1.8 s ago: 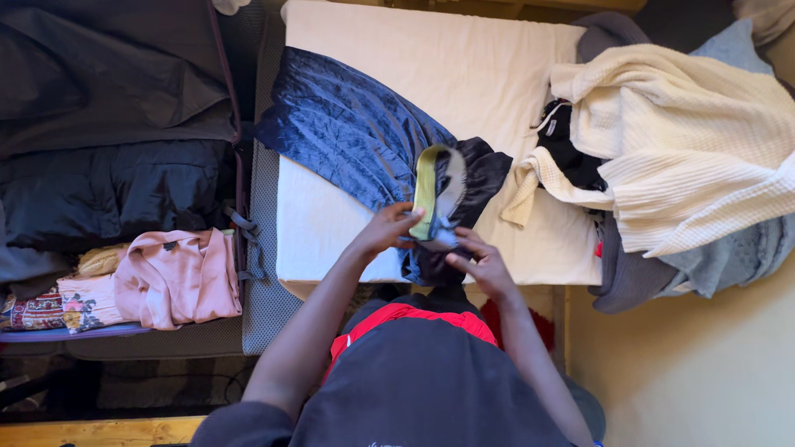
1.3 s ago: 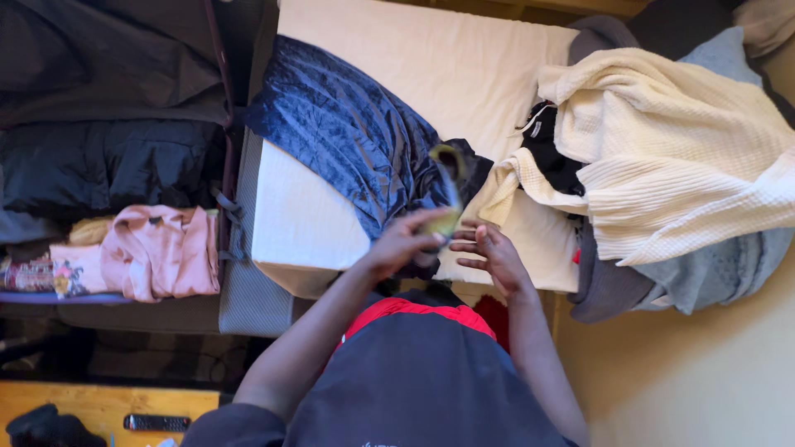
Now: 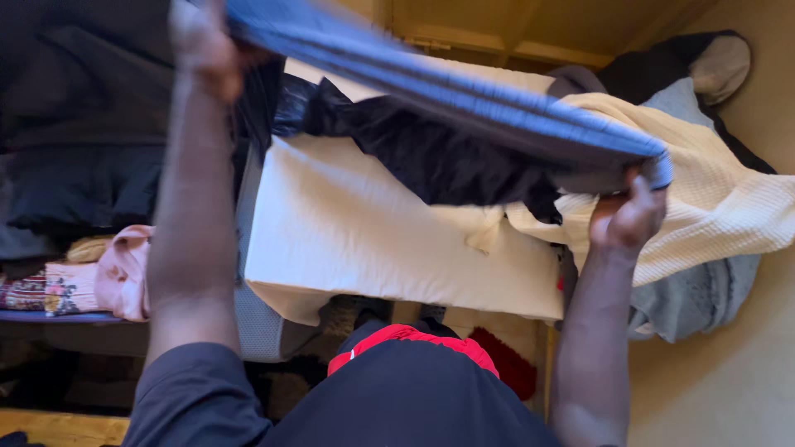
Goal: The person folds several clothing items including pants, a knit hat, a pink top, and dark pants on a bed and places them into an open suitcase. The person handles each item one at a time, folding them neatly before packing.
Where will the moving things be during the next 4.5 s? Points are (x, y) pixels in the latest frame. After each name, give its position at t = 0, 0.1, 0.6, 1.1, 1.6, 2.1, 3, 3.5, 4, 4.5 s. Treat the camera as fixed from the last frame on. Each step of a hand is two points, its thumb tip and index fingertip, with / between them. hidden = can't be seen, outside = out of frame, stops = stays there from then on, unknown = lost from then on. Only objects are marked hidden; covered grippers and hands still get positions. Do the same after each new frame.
blue velvet pants: (429, 106) (421, 92) (390, 200) (387, 200) (366, 179) (394, 182) (388, 189) (389, 187) (387, 219) (386, 219)
left hand: outside/(235, 5) outside (239, 217)/(233, 218) (450, 267)/(463, 239) (405, 206)/(416, 197) (405, 230)/(411, 191) (399, 206)/(408, 169) (393, 132)/(390, 131) (485, 250)/(484, 240) (439, 262)/(462, 281)
right hand: (634, 175)/(650, 147) (655, 152)/(669, 128) (509, 264)/(502, 254) (479, 279)/(479, 247) (465, 253)/(465, 235) (551, 224)/(544, 223) (530, 229)/(535, 217) (526, 228)/(534, 219) (506, 245)/(498, 242) (548, 255)/(553, 236)

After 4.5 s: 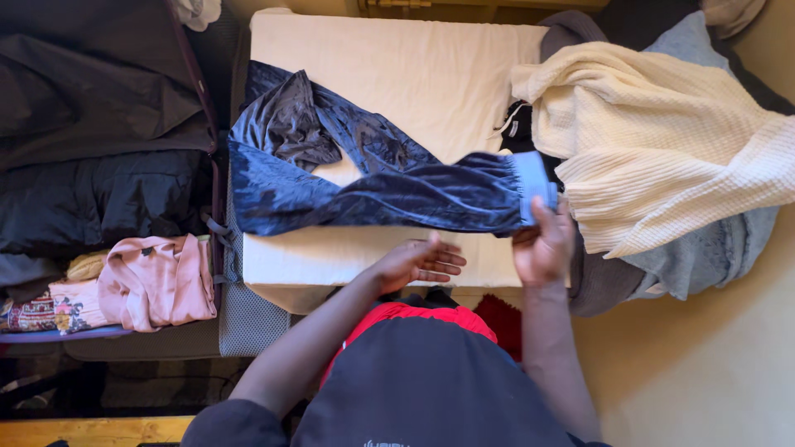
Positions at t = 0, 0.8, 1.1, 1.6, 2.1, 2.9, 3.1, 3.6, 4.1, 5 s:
blue velvet pants: (366, 192) (368, 180) (324, 158) (343, 166) (377, 177) (354, 215) (338, 224) (300, 225) (355, 222) (368, 198)
left hand: (429, 228)/(457, 245) (142, 154)/(181, 119) (130, 133)/(170, 139) (186, 116)/(197, 109) (303, 176)/(307, 185) (145, 222)/(156, 208) (117, 224)/(130, 213) (37, 229)/(23, 225) (119, 240)/(103, 241) (395, 224)/(397, 218)
right hand: (537, 204)/(540, 183) (603, 220)/(608, 207) (571, 183)/(576, 176) (548, 221)/(556, 217) (535, 222)/(532, 215) (554, 228)/(560, 222) (524, 223)/(536, 219) (487, 236)/(501, 243) (503, 244)/(515, 246) (443, 162)/(452, 154)

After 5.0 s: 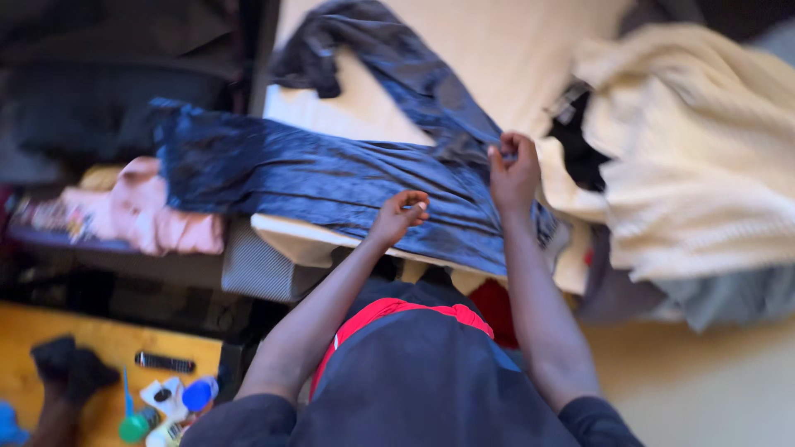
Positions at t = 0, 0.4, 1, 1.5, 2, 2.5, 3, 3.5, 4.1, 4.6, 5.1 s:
blue velvet pants: (397, 174) (363, 164) (323, 170) (290, 171) (285, 178) (297, 178) (343, 188) (376, 194) (344, 187) (314, 178) (312, 176)
left hand: (421, 206)/(424, 197) (314, 173)/(325, 170) (258, 34)/(287, 38) (88, 135)/(97, 119) (123, 165)/(119, 160) (132, 163)/(128, 161) (399, 183)/(395, 161) (406, 140)/(403, 138) (386, 172)/(381, 161) (235, 176)/(224, 155) (213, 119)/(211, 115)
right hand: (493, 150)/(506, 142) (433, 92)/(445, 77) (368, 229)/(368, 214) (359, 235)/(353, 214) (406, 223)/(397, 197) (425, 250)/(409, 225) (551, 255)/(563, 253) (537, 255)/(548, 249) (524, 252)/(552, 249) (478, 191)/(494, 177) (410, 138)/(415, 132)

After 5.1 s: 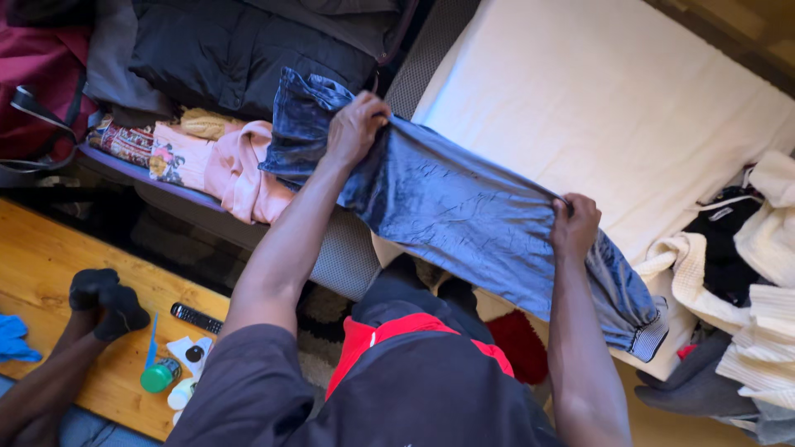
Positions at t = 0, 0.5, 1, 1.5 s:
blue velvet pants: (453, 205) (438, 197) (429, 195) (430, 197)
left hand: (384, 117)/(386, 113) (332, 181)/(334, 190) (286, 162)/(294, 150) (239, 150)/(245, 135)
right hand: (554, 200)/(563, 196) (485, 217)/(505, 197) (430, 279)/(436, 226) (450, 278)/(465, 237)

